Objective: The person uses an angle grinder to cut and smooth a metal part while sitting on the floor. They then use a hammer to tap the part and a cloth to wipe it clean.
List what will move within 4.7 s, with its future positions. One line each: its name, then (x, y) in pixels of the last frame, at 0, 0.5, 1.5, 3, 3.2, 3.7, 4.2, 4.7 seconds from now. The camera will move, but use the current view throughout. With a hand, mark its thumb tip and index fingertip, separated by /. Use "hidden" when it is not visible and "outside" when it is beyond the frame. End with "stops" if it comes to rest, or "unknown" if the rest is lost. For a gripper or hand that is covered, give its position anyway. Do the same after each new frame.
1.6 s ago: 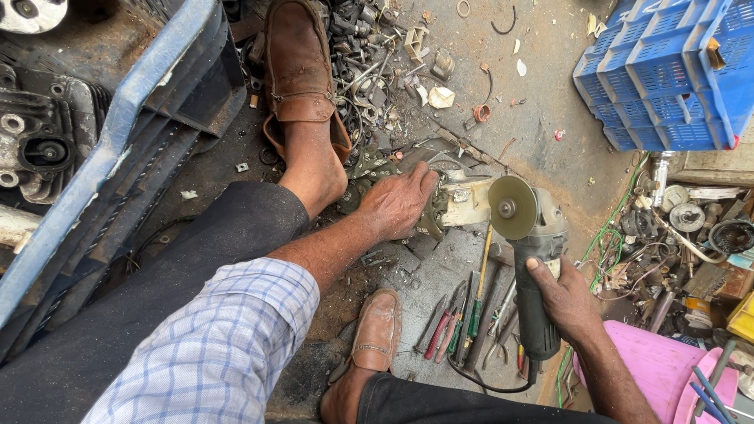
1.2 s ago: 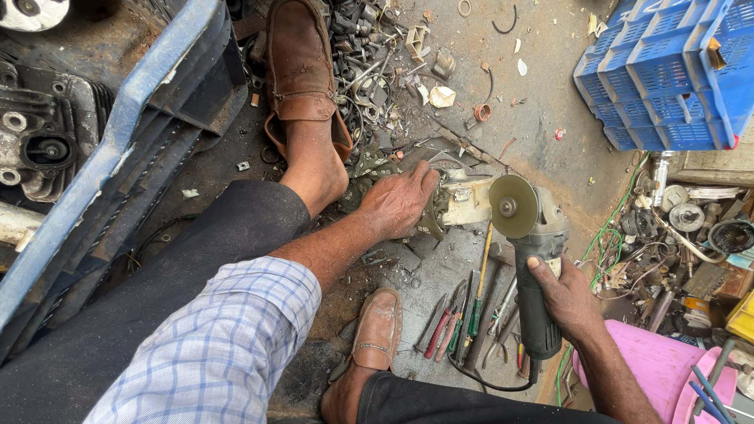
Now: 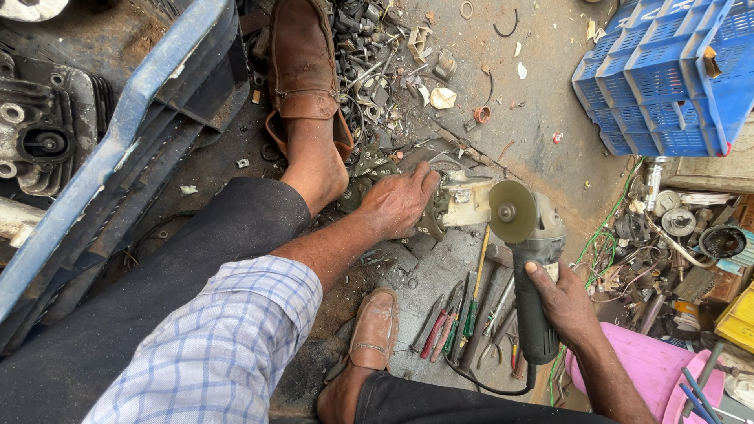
angle grinder: (536, 270) (535, 269) (545, 268) (536, 271) (536, 267) (544, 261) (547, 254) (545, 254)
right hand: (531, 263)/(532, 263) (532, 262)/(534, 262) (530, 274)/(541, 265) (518, 276)/(537, 257) (518, 272)/(536, 256) (525, 270)/(537, 255) (531, 261)/(542, 248) (531, 261)/(540, 246)

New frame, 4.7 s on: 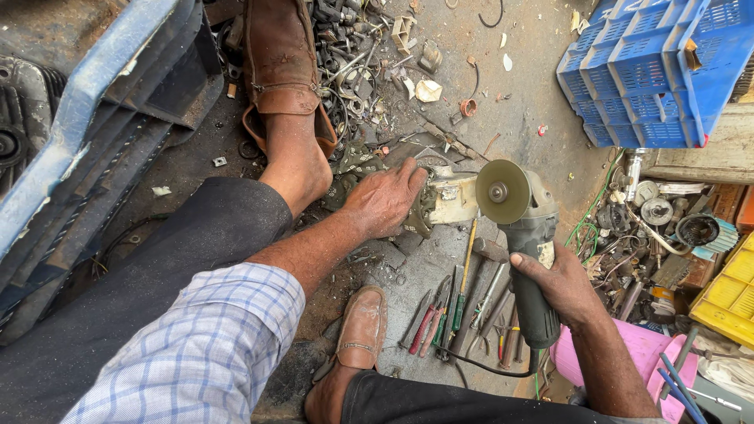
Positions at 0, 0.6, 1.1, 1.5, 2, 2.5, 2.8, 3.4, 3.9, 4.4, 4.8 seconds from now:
left hand: (397, 208)/(415, 175) (396, 209)/(415, 176) (400, 205)/(416, 176) (401, 205)/(416, 177) (408, 197)/(417, 176) (409, 196)/(416, 175) (407, 199)/(416, 176) stops

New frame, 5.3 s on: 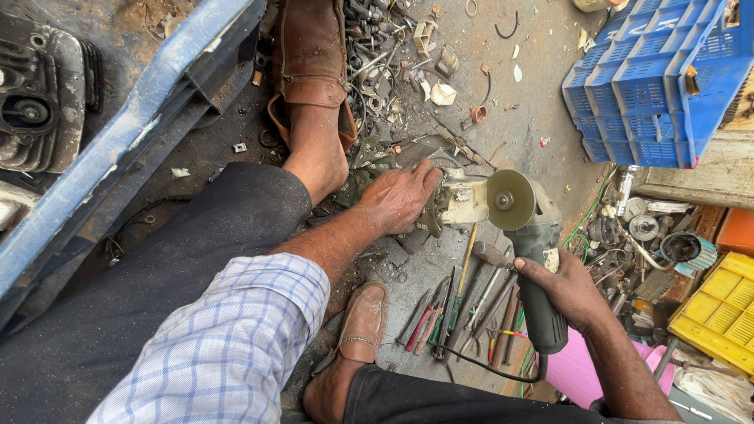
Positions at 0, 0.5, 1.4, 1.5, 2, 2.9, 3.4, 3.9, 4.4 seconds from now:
angle grinder: (535, 256) (536, 252) (570, 224) (604, 233) (515, 306) (495, 312) (497, 311) (537, 314) (588, 396)
round metal housing: (462, 199) (463, 200) (464, 202) (457, 205) (445, 192) (420, 160) (424, 159) (411, 157) (389, 139)
olive green patterned cloth: (432, 212) (433, 213) (430, 215) (419, 216) (404, 201) (381, 195) (387, 194) (374, 194) (355, 183)
left hand: (409, 206)/(430, 174) (409, 208)/(430, 174) (415, 204)/(423, 189) (404, 198)/(413, 182) (411, 230)/(408, 168) (391, 183)/(389, 174) (397, 176)/(393, 175) (386, 176)/(380, 177) (365, 175)/(340, 162)
right hand: (520, 263)/(534, 259) (521, 259)/(535, 255) (555, 238)/(559, 241) (590, 244)/(585, 238) (543, 300)/(512, 297) (522, 312)/(487, 307) (524, 310)/(486, 305) (525, 316)/(519, 307) (563, 394)/(586, 374)

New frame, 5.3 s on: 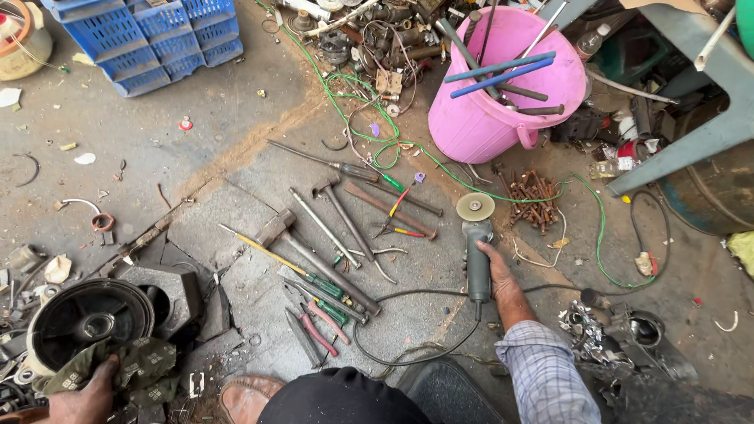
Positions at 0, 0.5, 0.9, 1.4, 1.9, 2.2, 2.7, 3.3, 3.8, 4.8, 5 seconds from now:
angle grinder: (477, 245) (486, 245) (491, 239) stops
round metal housing: (92, 326) (93, 322) (93, 322) (94, 322) (91, 321) (98, 319) (106, 321) (97, 326) (112, 319) (114, 299) (120, 302)
olive green patterned cloth: (124, 365) (122, 363) (121, 362) (125, 363) (121, 365) (131, 365) (137, 364) (116, 378) (114, 391) (104, 333) (103, 340)
steel chisel: (324, 297) (324, 297) (324, 297) (324, 297) (324, 297) (324, 297) (324, 297) (336, 312) (322, 320) (253, 346) (253, 346)
left hand: (120, 345)/(115, 338) (122, 339)/(122, 334) (120, 344)/(119, 338) (116, 353)/(114, 349) (116, 355)/(114, 347) (118, 355)/(115, 347) (129, 357)/(118, 348) (112, 370)/(102, 358) (115, 391)/(82, 357) (129, 345)/(60, 315) (134, 344)/(52, 319)
right hand: (477, 238)/(468, 247) (477, 242)/(477, 248) (482, 245)/(494, 247) (445, 260)/(452, 256) (443, 303)/(433, 293) (442, 302)/(436, 296) (378, 312)/(381, 299) (362, 336)/(373, 320) (356, 358)/(368, 348) (242, 323)/(249, 314) (247, 329)/(256, 319)

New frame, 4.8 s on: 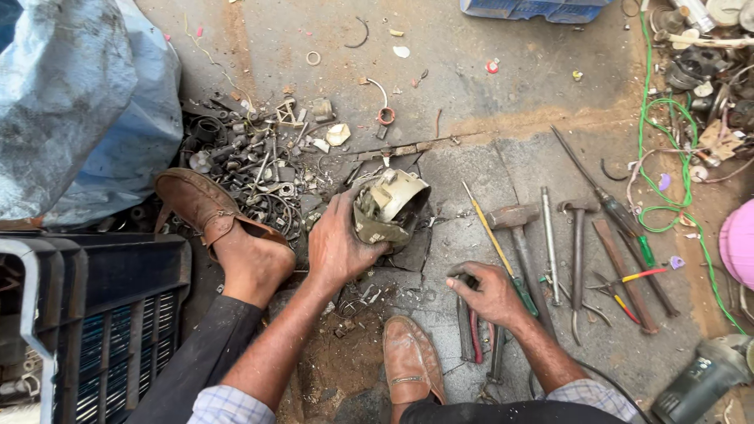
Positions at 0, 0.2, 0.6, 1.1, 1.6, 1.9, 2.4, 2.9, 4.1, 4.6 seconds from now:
round metal housing: (392, 203) (390, 206) (373, 208) (376, 212) (390, 202) (392, 205) (388, 204) (396, 202) (359, 195) (361, 196)
olive green patterned cloth: (371, 224) (363, 227) (338, 223) (347, 243) (364, 221) (370, 235) (359, 240) (353, 242) (329, 227) (331, 229)
large sledge hammer: (527, 261) (527, 261) (527, 261) (527, 261) (527, 261) (527, 261) (527, 261) (527, 261) (530, 252) (535, 248)
left hand: (380, 245)/(354, 189) (379, 245)/(344, 187) (354, 231)/(324, 191) (353, 233)/(343, 217) (378, 242)/(347, 181) (381, 256)/(358, 194) (380, 254)/(344, 213) (381, 254)/(331, 225) (343, 223)/(314, 213) (355, 234)/(338, 209)
right hand: (449, 283)/(451, 276) (445, 288)/(450, 283) (442, 291)/(446, 285) (449, 290)/(451, 283) (450, 288)/(452, 282) (476, 279)/(481, 269) (563, 272)/(586, 264) (575, 283)/(599, 284) (535, 284)/(551, 280) (540, 278)/(558, 277)

